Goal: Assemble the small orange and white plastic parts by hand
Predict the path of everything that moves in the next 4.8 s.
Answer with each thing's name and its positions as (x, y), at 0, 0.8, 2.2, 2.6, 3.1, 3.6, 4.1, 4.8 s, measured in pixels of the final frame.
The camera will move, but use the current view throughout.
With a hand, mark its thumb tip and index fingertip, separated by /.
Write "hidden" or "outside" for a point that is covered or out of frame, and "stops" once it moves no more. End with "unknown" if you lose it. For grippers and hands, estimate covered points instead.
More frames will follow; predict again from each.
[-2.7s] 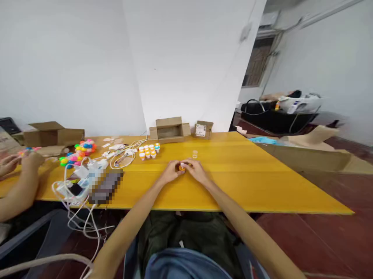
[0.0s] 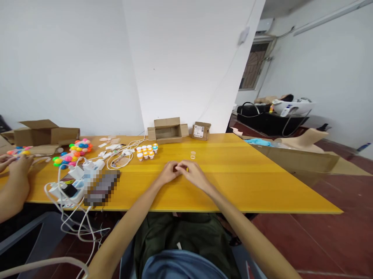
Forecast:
orange plastic insert: hidden (179, 166) (180, 165) (185, 168) (191, 171) (191, 171) (191, 171) (188, 168)
right hand: (175, 169)/(174, 173) (180, 170)/(178, 171) (180, 168)/(179, 169) (182, 165)/(181, 166) (191, 171)/(188, 171) (186, 170)/(183, 172) (193, 175)/(191, 176) (186, 166)/(189, 169)

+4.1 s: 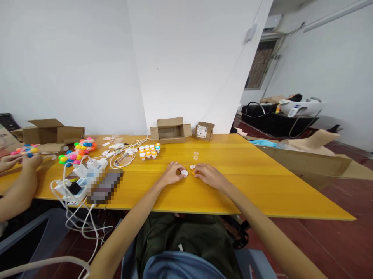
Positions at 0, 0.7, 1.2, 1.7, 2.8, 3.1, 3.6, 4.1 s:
orange plastic insert: (194, 172) (190, 168) stops
right hand: (196, 175)/(193, 177) (189, 166)/(192, 169) stops

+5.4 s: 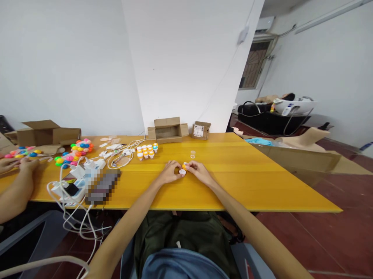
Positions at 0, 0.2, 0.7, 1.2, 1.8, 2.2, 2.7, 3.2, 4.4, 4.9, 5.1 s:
left hand: (183, 175)/(182, 172) (183, 175)/(182, 172) (182, 175)/(182, 172) (182, 175)/(182, 172) (183, 176)/(182, 172) (184, 176)/(182, 172) (184, 176)/(182, 172) (184, 177)/(182, 171) (182, 168)/(184, 168) stops

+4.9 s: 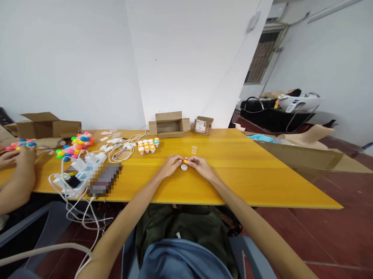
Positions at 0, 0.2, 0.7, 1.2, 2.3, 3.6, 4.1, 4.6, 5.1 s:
left hand: (181, 161)/(185, 162) (181, 161)/(185, 162) (181, 160)/(185, 162) (181, 161)/(185, 162) (179, 163)/(184, 163) (180, 163)/(184, 163) (181, 164)/(185, 163) (180, 165)/(185, 163) (184, 169)/(184, 166)

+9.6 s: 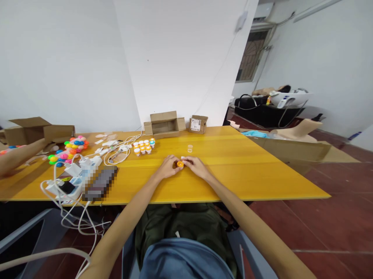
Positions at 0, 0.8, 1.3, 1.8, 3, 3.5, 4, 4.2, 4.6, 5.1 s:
white plastic cup-shaped shell: (180, 167) (178, 160) stops
orange plastic insert: (180, 164) (178, 158) stops
left hand: (182, 167)/(181, 166) (180, 161)/(178, 159) (179, 160)/(178, 157) stops

